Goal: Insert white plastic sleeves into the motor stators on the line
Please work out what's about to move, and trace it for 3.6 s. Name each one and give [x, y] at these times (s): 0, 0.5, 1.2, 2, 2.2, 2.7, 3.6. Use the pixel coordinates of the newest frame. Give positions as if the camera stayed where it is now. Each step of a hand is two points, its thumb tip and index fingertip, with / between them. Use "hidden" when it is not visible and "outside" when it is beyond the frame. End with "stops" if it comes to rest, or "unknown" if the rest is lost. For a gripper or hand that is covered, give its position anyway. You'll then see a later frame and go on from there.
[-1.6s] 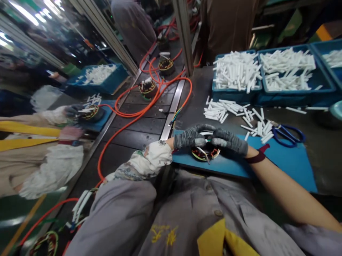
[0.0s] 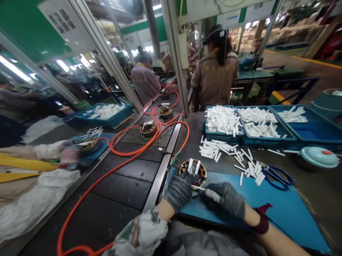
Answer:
white plastic sleeve: hidden hidden [224, 182] [206, 182] [205, 184] [203, 186] [206, 178]
left hand: [198, 189]/[197, 166] [202, 188]/[196, 166] [196, 185]/[202, 181] [195, 184]/[203, 180] [196, 182]/[204, 177] [196, 184]/[203, 177] [197, 186]/[197, 172]
right hand: [205, 188]/[207, 200] [236, 176]/[241, 180] [227, 184]/[223, 179] [216, 188]/[209, 184] [209, 181]/[204, 183] [203, 185]/[202, 197] unknown

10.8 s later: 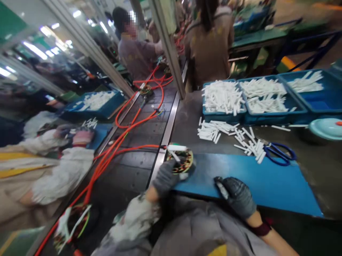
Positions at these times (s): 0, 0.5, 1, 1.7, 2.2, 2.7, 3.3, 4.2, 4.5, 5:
copper-wound motor stator with orange cord: [180, 161] [193, 166] [190, 167] [191, 170] stops
left hand: [187, 174]/[185, 161] [197, 155]/[198, 150] [194, 161]/[189, 157] [197, 164]/[196, 159] [200, 163]/[196, 167] [201, 164]/[195, 169] [197, 163]/[197, 166] [194, 166]/[192, 171] [199, 168]/[192, 168] [194, 160]/[191, 145]
right hand: [220, 184]/[216, 180] [213, 163]/[212, 161] [203, 163]/[206, 163] [204, 169]/[206, 166] [204, 158]/[208, 171] [209, 166]/[208, 166] [205, 170]/[206, 168] [195, 167]/[196, 165] [199, 167]/[196, 157] [210, 180]/[205, 171]

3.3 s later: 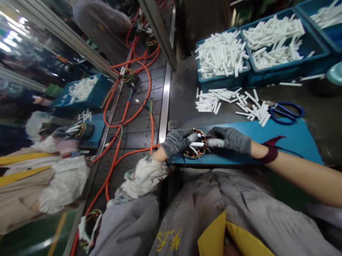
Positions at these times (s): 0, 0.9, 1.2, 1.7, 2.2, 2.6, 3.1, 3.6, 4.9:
copper-wound motor stator with orange cord: [194, 144] [195, 144] [194, 143] [194, 142] [194, 144] [194, 145] [196, 144] [189, 138] [192, 137]
left hand: [197, 135]/[197, 138] [194, 138]/[193, 143] [199, 140]/[193, 141] [193, 133]/[189, 119] [196, 145]/[200, 138] [194, 143]/[200, 138] [207, 145]/[210, 132] [184, 146]/[189, 131] [202, 148]/[200, 138]
right hand: [205, 140]/[206, 139] [196, 139]/[196, 138] [199, 139]/[195, 130] [211, 149]/[205, 141] [200, 144]/[196, 143] [196, 144]/[200, 145] [211, 144]/[212, 142] [191, 146]/[193, 139] [224, 136]/[222, 133]

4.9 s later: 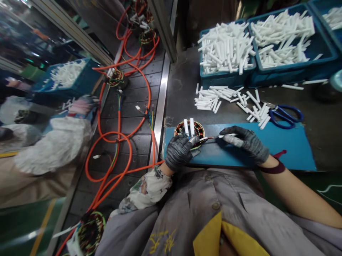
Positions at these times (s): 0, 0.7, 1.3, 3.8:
copper-wound motor stator with orange cord: [190, 137] [190, 136] [191, 135] [107, 132]
white plastic sleeve: [227, 136] [205, 140] [210, 141] hidden
left hand: [200, 148]/[197, 138] [198, 149]/[198, 138] [197, 151]/[198, 139] [148, 133]/[136, 121]
right hand: [224, 138]/[222, 135] [207, 134]/[214, 148] unknown

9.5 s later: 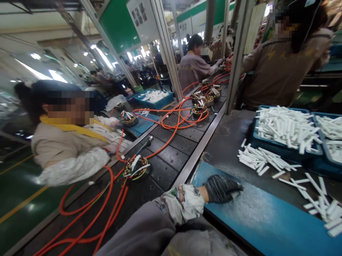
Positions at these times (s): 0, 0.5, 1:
left hand: [240, 195]/[244, 188] [239, 196]/[243, 189] [236, 189]/[239, 186]

